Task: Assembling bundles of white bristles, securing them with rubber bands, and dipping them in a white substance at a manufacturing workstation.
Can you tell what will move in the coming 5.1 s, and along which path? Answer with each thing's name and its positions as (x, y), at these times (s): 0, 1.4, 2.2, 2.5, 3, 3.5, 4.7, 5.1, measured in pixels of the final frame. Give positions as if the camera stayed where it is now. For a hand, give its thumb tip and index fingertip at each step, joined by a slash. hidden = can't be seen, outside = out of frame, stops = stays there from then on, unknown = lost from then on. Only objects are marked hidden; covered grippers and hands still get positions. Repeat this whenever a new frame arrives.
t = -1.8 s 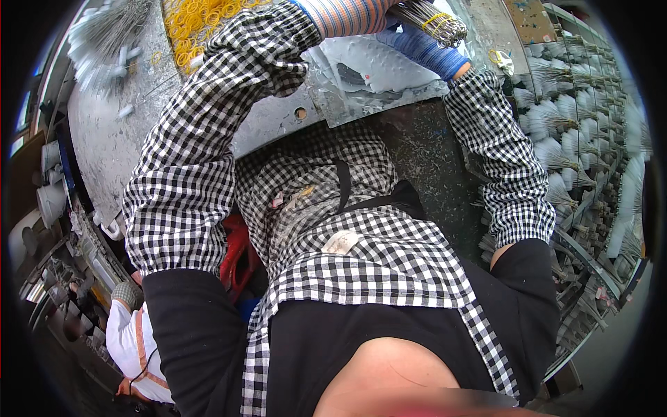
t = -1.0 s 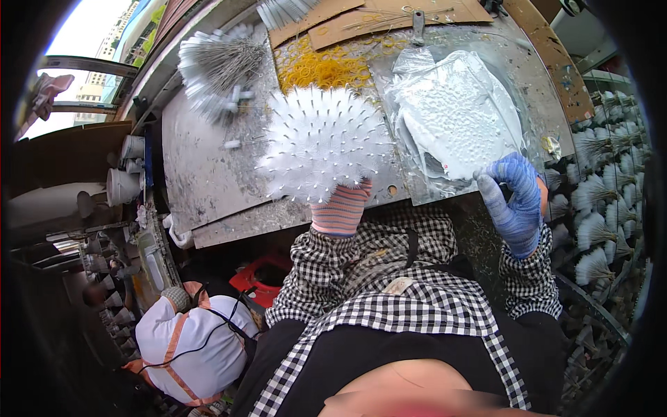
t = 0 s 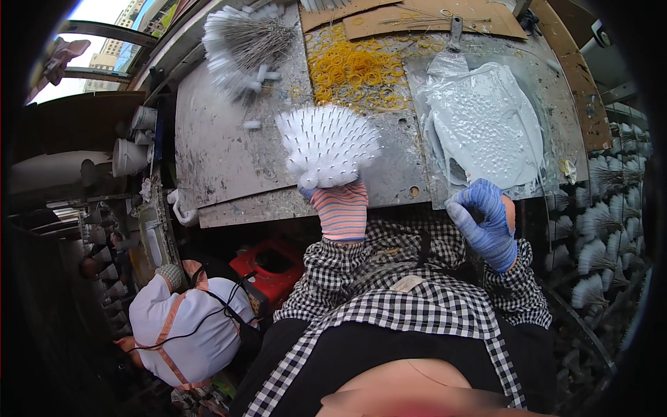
bundle of white bristle brushes: (328, 147) (343, 168) (341, 170) (342, 169) (339, 169) (334, 169) (478, 109) (480, 114)
long thin spreading rod: (538, 148) (524, 139) (504, 150) (493, 166) (460, 160) (509, 148) hidden hidden
left hand: (302, 167)/(318, 144) (279, 177)/(292, 141) (278, 173)/(294, 140) (282, 169)/(296, 137) (279, 171)/(292, 141) (286, 170)/(287, 145) (539, 101)/(520, 88) (543, 97)/(523, 83)
right hand: (452, 208)/(458, 207) (555, 209)/(554, 211) (548, 214)/(549, 216) (545, 229)/(546, 232) (506, 231)/(506, 234) (530, 228)/(525, 231) (476, 83)/(469, 62) (470, 91)/(464, 73)

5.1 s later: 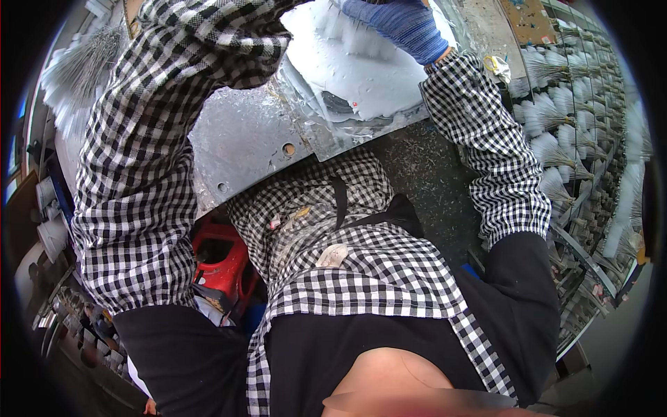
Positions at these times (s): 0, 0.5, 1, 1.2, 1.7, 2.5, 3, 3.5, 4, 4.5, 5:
bundle of white bristle brushes: (360, 23) (355, 20) (353, 24) (356, 30) (415, 56) (345, 14) (228, 112) (239, 116) (227, 123) (217, 130) (270, 155)
left hand: outside outside outside outside (435, 6)/outside (300, 43)/(339, 75) (252, 132)/(247, 102) (268, 132)/(257, 111) (271, 147)/(253, 128) (260, 157)/(240, 133) (199, 123)/(233, 96)
right hand: (343, 3)/outside (348, 0)/outside outside outside unknown

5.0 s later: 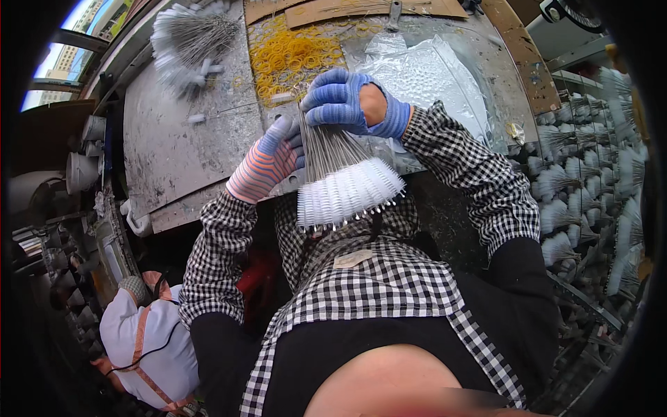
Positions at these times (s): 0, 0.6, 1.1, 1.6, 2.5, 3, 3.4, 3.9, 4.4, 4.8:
bundle of white bristle brushes: (339, 162) (325, 104) (355, 89) (412, 83) (365, 74) (366, 74) (386, 75) (418, 81) (401, 67) (298, 96)
left hand: (294, 119)/(317, 112) (339, 90)/(344, 77) (374, 59)/(372, 48) (418, 80)/(427, 72) (396, 16)/(390, 16) (380, 1)/(382, 10) (430, 41)/(430, 27) (419, 73)/(433, 70) (411, 64)/(417, 48) (270, 120)/(302, 102)
right hand: (326, 125)/(307, 119) (377, 122)/(375, 108) (382, 111)/(388, 97) (405, 89)/(404, 75) (406, 73)/(406, 61) (388, 74)/(389, 68) (397, 82)/(400, 67) (396, 92)/(398, 83) (395, 93)/(400, 83) (461, 151)/(470, 143)

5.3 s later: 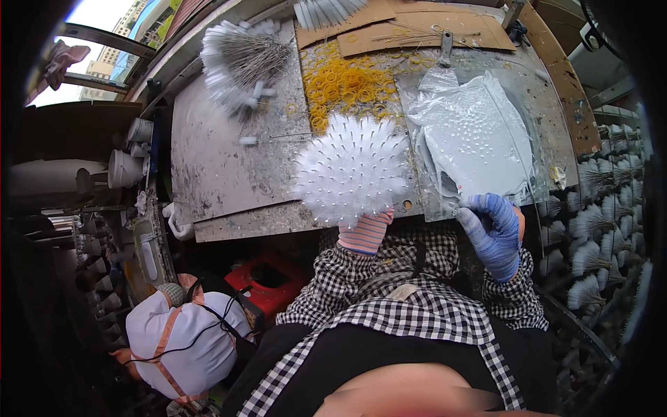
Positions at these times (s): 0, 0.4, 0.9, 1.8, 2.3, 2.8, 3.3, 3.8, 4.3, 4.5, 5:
bundle of white bristle brushes: (351, 170) (320, 157) (306, 154) (403, 115) (415, 107) (439, 113) (448, 115) (488, 121) (482, 118) (498, 121) (489, 126)
left hand: (340, 190)/(366, 176) (308, 181)/(321, 160) (262, 182)/(283, 147) (418, 73)/(414, 75) (431, 59)/(425, 60) (470, 75)/(465, 58) (479, 59)/(469, 24) (482, 113)/(499, 102) (486, 111)/(501, 94) (487, 109)/(504, 97) (487, 118)/(502, 114)
right hand: (461, 211)/(466, 205) (443, 219)/(449, 212) (434, 222)/(438, 214) (438, 153)/(438, 139) (429, 145)/(436, 132) (450, 133)/(459, 123) (452, 121)/(462, 116) (453, 127)/(455, 109) (456, 127)/(459, 115) (458, 127)/(461, 110) (457, 133)/(463, 113)

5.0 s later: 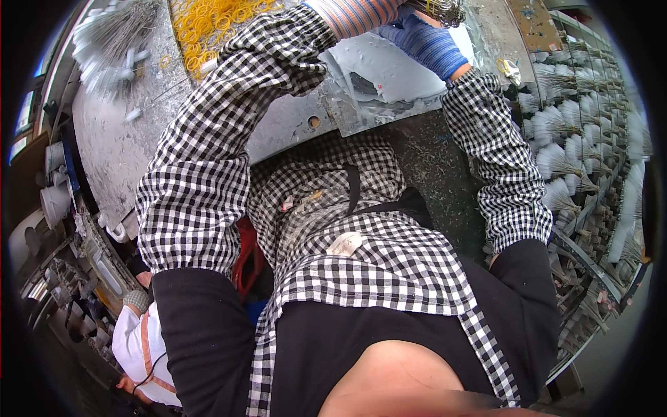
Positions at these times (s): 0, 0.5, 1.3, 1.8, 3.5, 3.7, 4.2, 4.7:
bundle of white bristle brushes: (417, 9) (256, 22) (145, 166) (143, 148) (377, 1) (378, 7) outside (171, 122)
left hand: outside (234, 8)/(222, 1) (142, 191)/(142, 162) (120, 192)/(121, 154) outside (391, 7)/outside outside (156, 157)/(170, 124)
right hand: (375, 24)/(380, 1) (414, 21)/outside (302, 167)/(293, 155) (303, 165)/(297, 153) (381, 24)/(375, 8) (373, 31)/(371, 14) (372, 24)/(375, 14) (354, 116)/(358, 108)

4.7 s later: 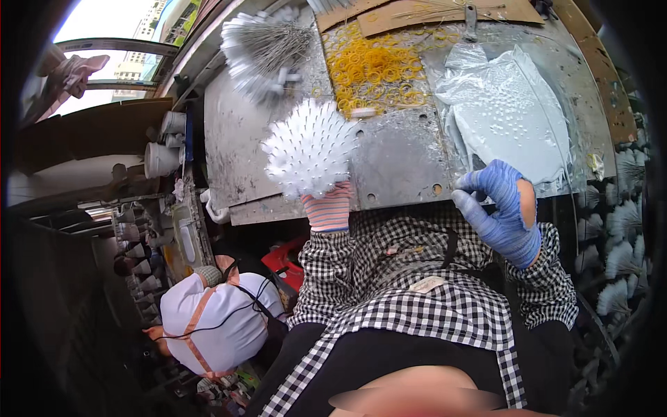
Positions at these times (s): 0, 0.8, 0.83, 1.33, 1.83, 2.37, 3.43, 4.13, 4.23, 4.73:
bundle of white bristle brushes: (311, 149) (294, 163) (293, 164) (326, 173) (358, 158) (366, 145) (435, 99) (503, 97) stops
left hand: (291, 173)/(309, 151) (274, 188)/(283, 164) (272, 189)/(281, 163) (267, 175)/(303, 148) (356, 137)/(349, 102) (361, 129)/(352, 77) (437, 69)/(431, 28) (498, 97)/(510, 80) (496, 101)/(510, 83) (491, 94)/(508, 77)
right hand: (463, 194)/(468, 189) (422, 223)/(425, 215) (422, 223)/(425, 215) (449, 189)/(453, 182) (408, 172)/(403, 159) (413, 150)/(410, 142) (463, 118)/(461, 94) (476, 102)/(472, 84) stops

